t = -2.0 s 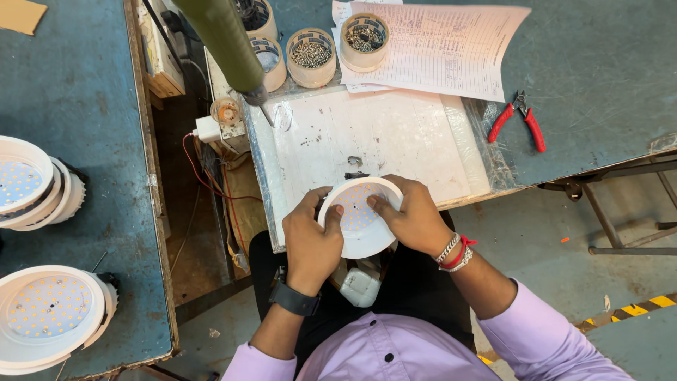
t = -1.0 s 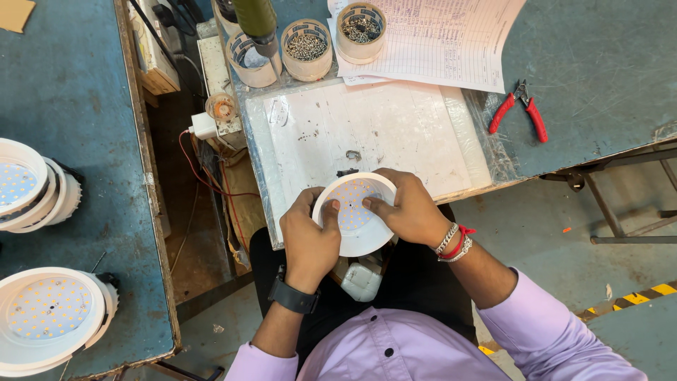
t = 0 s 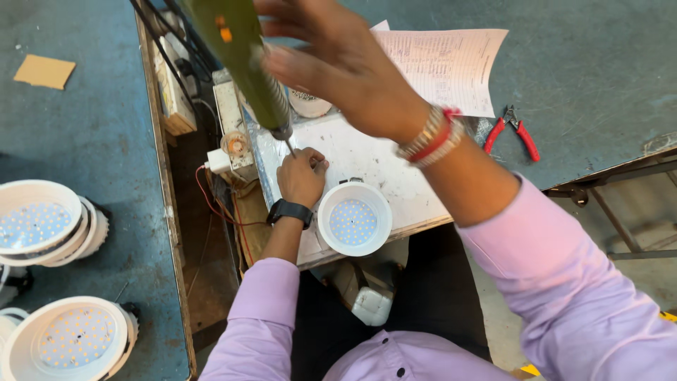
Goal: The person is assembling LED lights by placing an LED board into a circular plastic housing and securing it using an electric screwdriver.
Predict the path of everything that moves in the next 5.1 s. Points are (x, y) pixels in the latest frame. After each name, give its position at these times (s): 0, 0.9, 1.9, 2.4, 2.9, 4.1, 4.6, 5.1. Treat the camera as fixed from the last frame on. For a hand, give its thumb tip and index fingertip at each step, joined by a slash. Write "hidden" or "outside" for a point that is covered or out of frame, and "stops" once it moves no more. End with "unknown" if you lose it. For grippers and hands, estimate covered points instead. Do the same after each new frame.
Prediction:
white round LED light housing: (354, 219) (354, 219) (375, 219) (376, 220) (375, 216) (364, 216) stops
green electric screwdriver: (241, 53) (381, 81) (371, 109) (375, 116) (424, 83) (488, 103) (434, 98) (452, 117)
left hand: (326, 163)/(320, 161) (369, 213)/(354, 211) (369, 232)/(358, 201) (370, 230)/(358, 203) (370, 223)/(363, 196) (385, 158)/(384, 155) (388, 236)/(370, 233) (385, 243)/(369, 228)
right hand: (287, 81)/(268, 24) (459, 98)/(338, 77) (410, 133)/(349, 111) (414, 141)/(348, 117) (468, 109)/(382, 81) (538, 125)/(457, 105) (526, 148)/(374, 110) (491, 152)/(381, 121)

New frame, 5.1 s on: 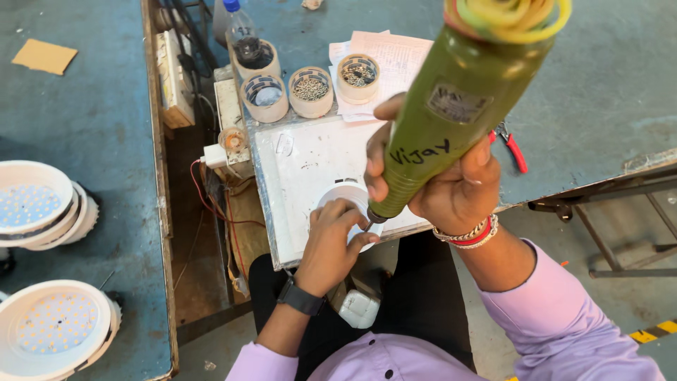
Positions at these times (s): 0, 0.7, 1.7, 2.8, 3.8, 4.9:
white round LED light housing: (347, 205) (352, 212) (367, 222) (367, 222) (374, 227) (366, 228)
green electric screwdriver: (450, 116) (422, 165) (479, 108) (350, 102) (365, 119) (336, 152)
left hand: (378, 243)/(363, 227) (377, 263)/(360, 221) (324, 147)/(319, 138) (358, 229)/(341, 229) (367, 243)/(347, 215) (378, 263)/(346, 222)
right hand: (485, 149)/(381, 119) (446, 190)/(380, 152) (516, 131)/(439, 113) (418, 147)/(316, 127) (412, 154)/(336, 138) (373, 178)/(328, 177)

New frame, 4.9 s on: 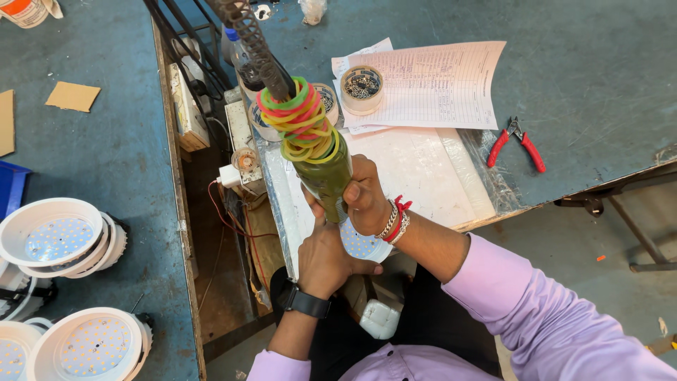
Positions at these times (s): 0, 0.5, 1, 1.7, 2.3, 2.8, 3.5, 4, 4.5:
green electric screwdriver: (320, 169) (409, 89) (487, 156) (480, 152) (469, 151) (472, 118) (384, 127) (348, 153) (338, 185)
left hand: (378, 273)/(345, 233) (363, 259)/(333, 215) (315, 114)/(321, 102) (314, 101)/(316, 102) (323, 175)/(322, 179) (349, 208)/(346, 203) (365, 252)/(354, 253) (370, 278)/(348, 238) (375, 277)/(351, 253)
right hand: (354, 192)/(317, 193) (438, 134)/(374, 113) (520, 181)/(462, 162) (511, 175)/(453, 160) (504, 174)/(442, 155) (509, 159)/(419, 126) (435, 178)/(332, 137) (391, 195)/(320, 165) (370, 217)/(315, 192)

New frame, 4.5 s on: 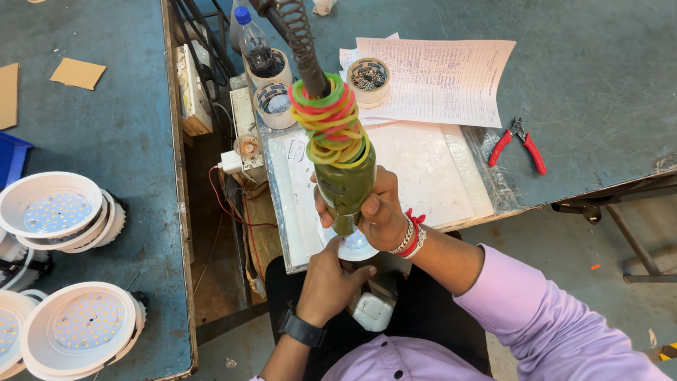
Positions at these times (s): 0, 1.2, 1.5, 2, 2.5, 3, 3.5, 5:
white round LED light housing: (358, 239) (354, 223) (354, 220) (351, 216) (353, 218) (352, 215) (350, 211) (347, 216)
green electric screwdriver: (343, 175) (410, 161) (420, 169) (423, 169) (425, 162) (410, 128) (426, 122) (365, 123)
left hand: (374, 271)/(350, 247) (352, 240)/(315, 200) (327, 214)/(320, 193) (326, 214)/(322, 193) (326, 216)/(321, 194) (327, 214)/(321, 192) stops
right hand: (373, 207)/(319, 182) (429, 186)/(360, 169) (435, 196)/(374, 172) (435, 196)/(375, 171) (445, 187)/(382, 167) (422, 146)/(367, 133) (428, 138)/(372, 131) (377, 136)/(324, 133)

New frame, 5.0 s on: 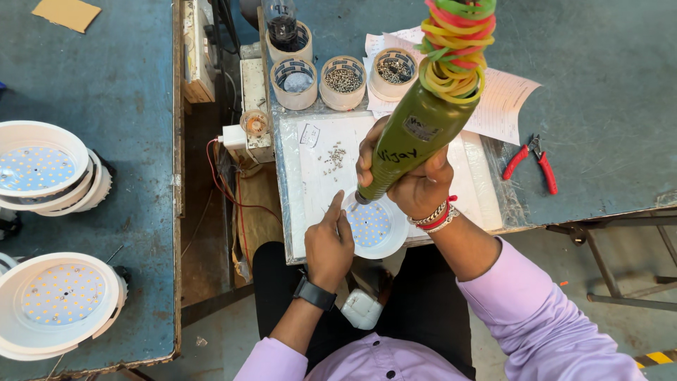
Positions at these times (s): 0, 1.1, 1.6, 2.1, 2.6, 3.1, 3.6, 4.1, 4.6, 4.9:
white round LED light housing: (373, 224) (302, 210) (142, 103) (124, 109) (118, 117) stops
green electric screwdriver: (415, 129) (487, 198) (521, 258) (489, 231) (470, 217) (465, 139) (374, 39) stops
left hand: (343, 214)/(341, 191) (275, 219)/(264, 199) (141, 116)/(110, 120) (130, 121)/(99, 131) (171, 104)/(118, 103) (285, 204)/(265, 186) (270, 237)/(259, 222) (262, 223)/(247, 208) (225, 181)/(188, 166) (299, 229)/(279, 210)
right hand: (447, 155)/(374, 136) (540, 117)/(505, 123) (554, 209)/(496, 201) (519, 192)/(479, 189) (520, 171)/(480, 165) (535, 135)/(470, 116) (455, 173)/(454, 159) (445, 200)/(447, 195) (442, 195)/(449, 192) (444, 192)/(451, 189)

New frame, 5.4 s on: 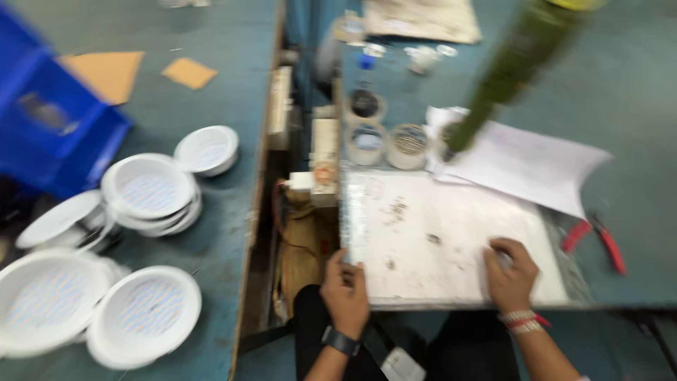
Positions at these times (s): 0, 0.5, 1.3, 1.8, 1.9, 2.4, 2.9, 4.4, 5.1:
left hand: (360, 264)/(347, 249) (366, 263)/(353, 248) (316, 256)/(351, 227) (369, 271)/(368, 250) (346, 268)/(366, 261) (355, 276)/(358, 249) (378, 256)/(355, 238) (376, 254)/(363, 232) (374, 249)/(361, 230)
right hand: (490, 250)/(495, 244) (497, 243)/(503, 236) (516, 249)/(520, 243) (502, 258)/(505, 256) (495, 255)/(498, 253) (501, 257)/(503, 254) (509, 264)/(510, 261) (502, 254)/(506, 247) (517, 249)/(510, 243)

